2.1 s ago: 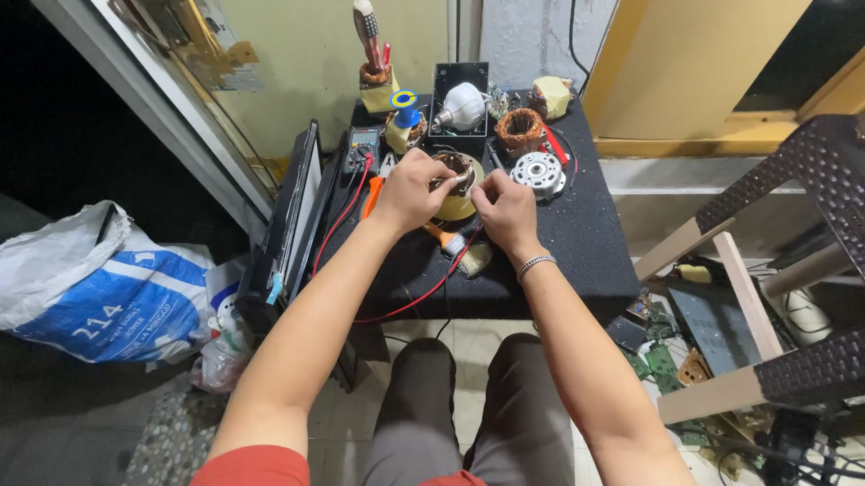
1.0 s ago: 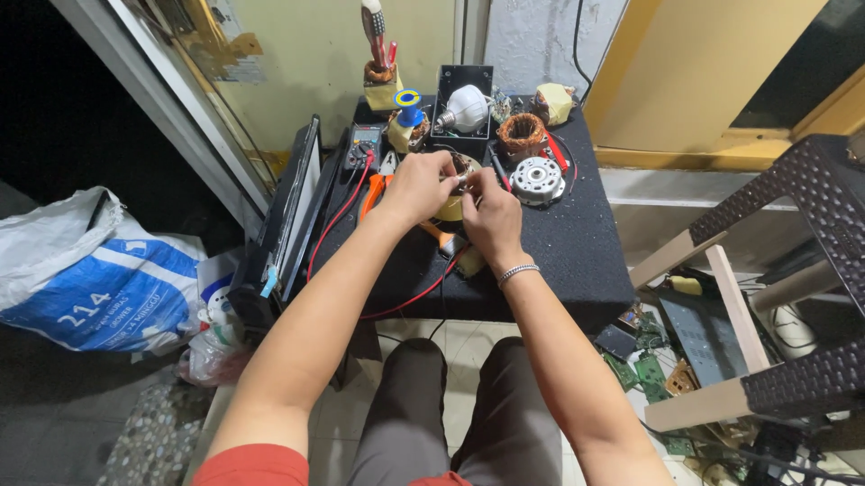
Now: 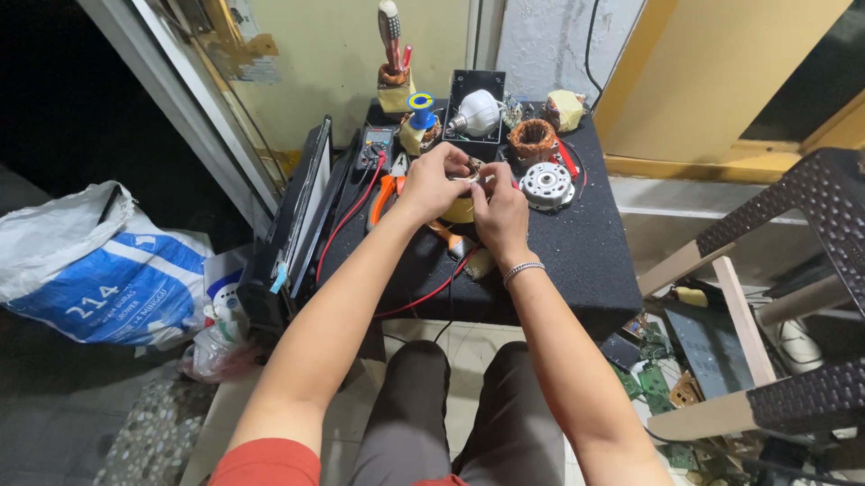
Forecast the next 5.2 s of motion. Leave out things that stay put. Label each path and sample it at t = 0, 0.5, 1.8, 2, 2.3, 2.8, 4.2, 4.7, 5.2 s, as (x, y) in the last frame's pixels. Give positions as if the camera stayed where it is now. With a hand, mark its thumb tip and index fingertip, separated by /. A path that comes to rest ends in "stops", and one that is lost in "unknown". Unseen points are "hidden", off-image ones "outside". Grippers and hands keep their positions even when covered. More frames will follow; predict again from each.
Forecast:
left hand: (471, 185)/(468, 164) (467, 168)/(469, 158) (461, 188)/(463, 181) (463, 188)/(467, 181) (465, 184)/(466, 179) (463, 183)/(476, 169) stops
right hand: (474, 186)/(481, 172) (473, 181)/(476, 174) (487, 170)/(481, 169) (521, 162)/(513, 161) (816, 185)/(809, 177) (716, 197)/(800, 156) (509, 169)/(502, 152) (755, 148)/(751, 128) (860, 198)/outside

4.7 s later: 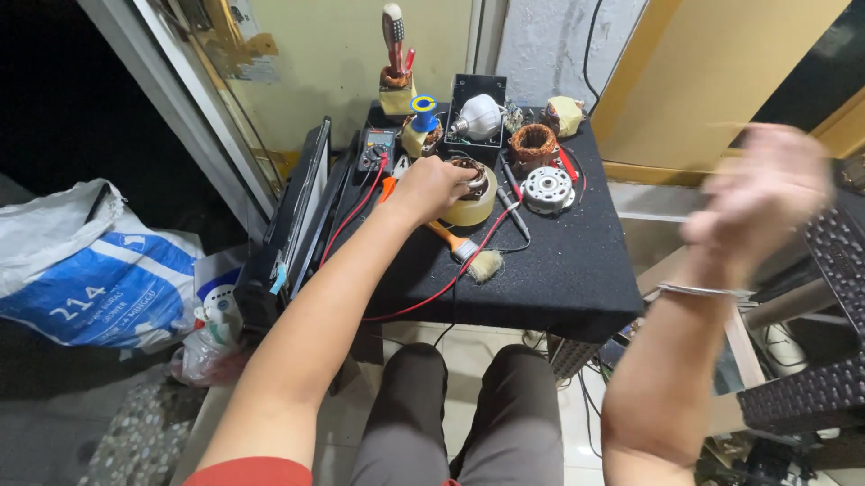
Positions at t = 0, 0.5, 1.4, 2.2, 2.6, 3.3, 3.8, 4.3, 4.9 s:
right hand: (758, 156)/(754, 138) (858, 207)/outside (530, 249)/(518, 249) (488, 211)/(487, 215) (476, 168)/(474, 170) (499, 181)/(494, 171) (507, 185)/(500, 177) (501, 177)/(491, 176) (501, 176)/(494, 172)

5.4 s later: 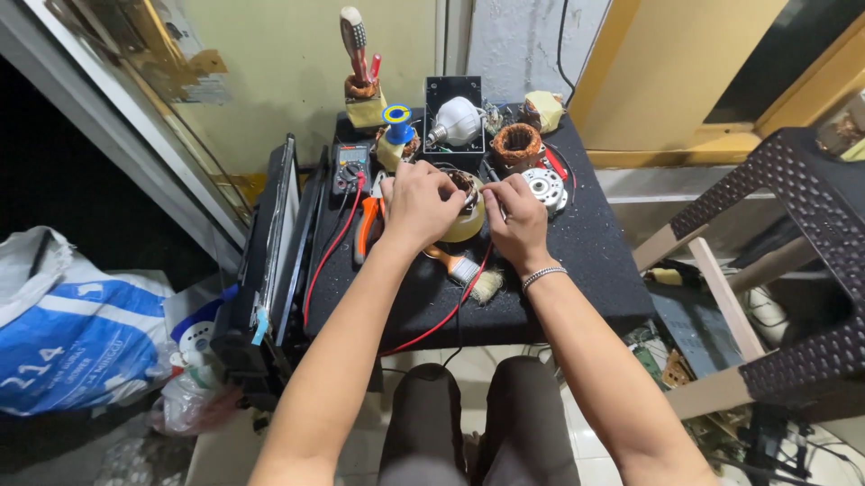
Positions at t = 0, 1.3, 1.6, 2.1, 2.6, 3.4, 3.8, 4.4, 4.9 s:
right hand: (487, 189)/(481, 190) (490, 190)/(483, 180) (482, 190)/(478, 187) (490, 186)/(487, 184) (480, 192)/(475, 192) (471, 198)/(465, 198) (469, 200)/(464, 198) (471, 202)/(467, 201) (459, 201)/(461, 201)

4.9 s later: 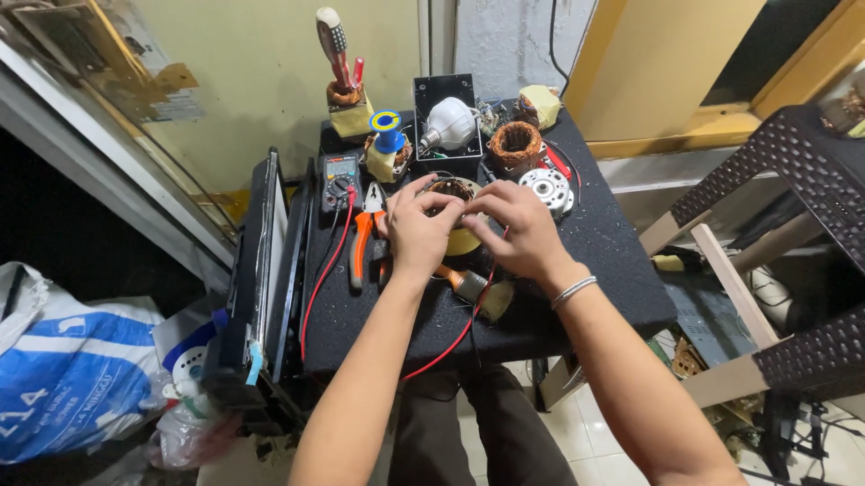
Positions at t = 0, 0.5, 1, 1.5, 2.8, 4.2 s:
left hand: (460, 204)/(459, 201) (457, 206)/(456, 203) (452, 211)/(453, 208) (462, 213)/(451, 211) (467, 227)/(449, 217) (468, 210)/(459, 206)
right hand: (462, 213)/(463, 213) (459, 198)/(468, 198) (459, 202)/(469, 199) (453, 197)/(466, 200) (480, 216)/(493, 220) (481, 206)/(472, 207)

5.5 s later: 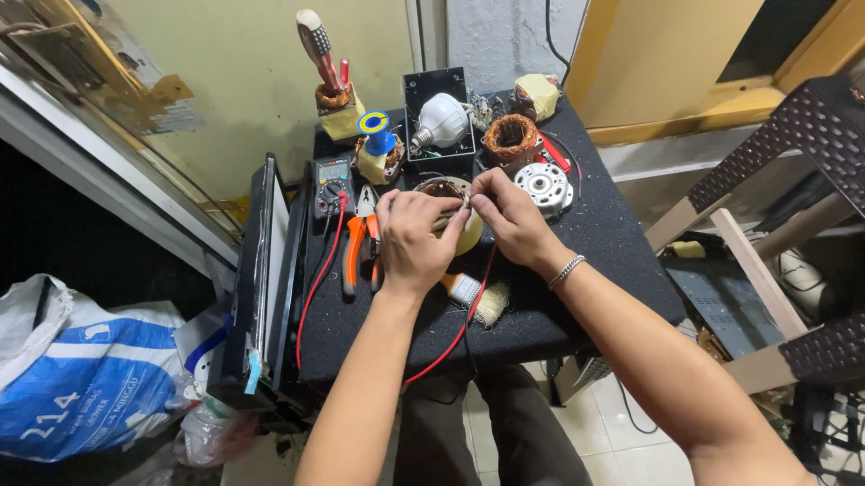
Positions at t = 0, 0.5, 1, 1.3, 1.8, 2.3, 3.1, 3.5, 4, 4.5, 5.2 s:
right hand: (476, 194)/(472, 195) (483, 183)/(480, 185) (468, 195)/(466, 195) (497, 181)/(494, 163) (474, 205)/(466, 205) (471, 203)/(474, 204) (486, 185)/(492, 212) (476, 206)/(472, 203) (472, 203)/(480, 208) (478, 196)/(478, 190) (483, 188)/(489, 215)

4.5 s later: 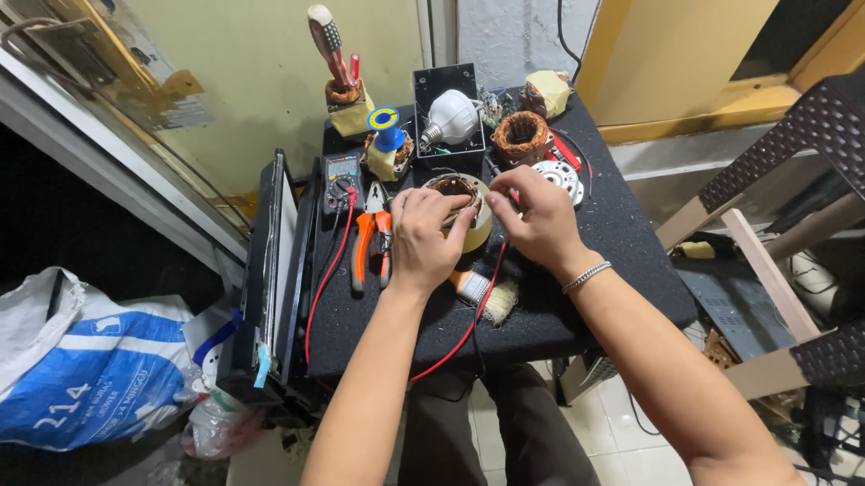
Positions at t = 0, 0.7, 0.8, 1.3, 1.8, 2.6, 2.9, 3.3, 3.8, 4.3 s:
right hand: (490, 192)/(489, 186) (494, 185)/(499, 212) (496, 186)/(505, 214) (499, 181)/(497, 186) (496, 197)/(498, 198) (491, 200)/(489, 196) (490, 195)/(485, 196) (497, 195)/(496, 179) (513, 199)/(506, 177) (505, 201)/(492, 200)

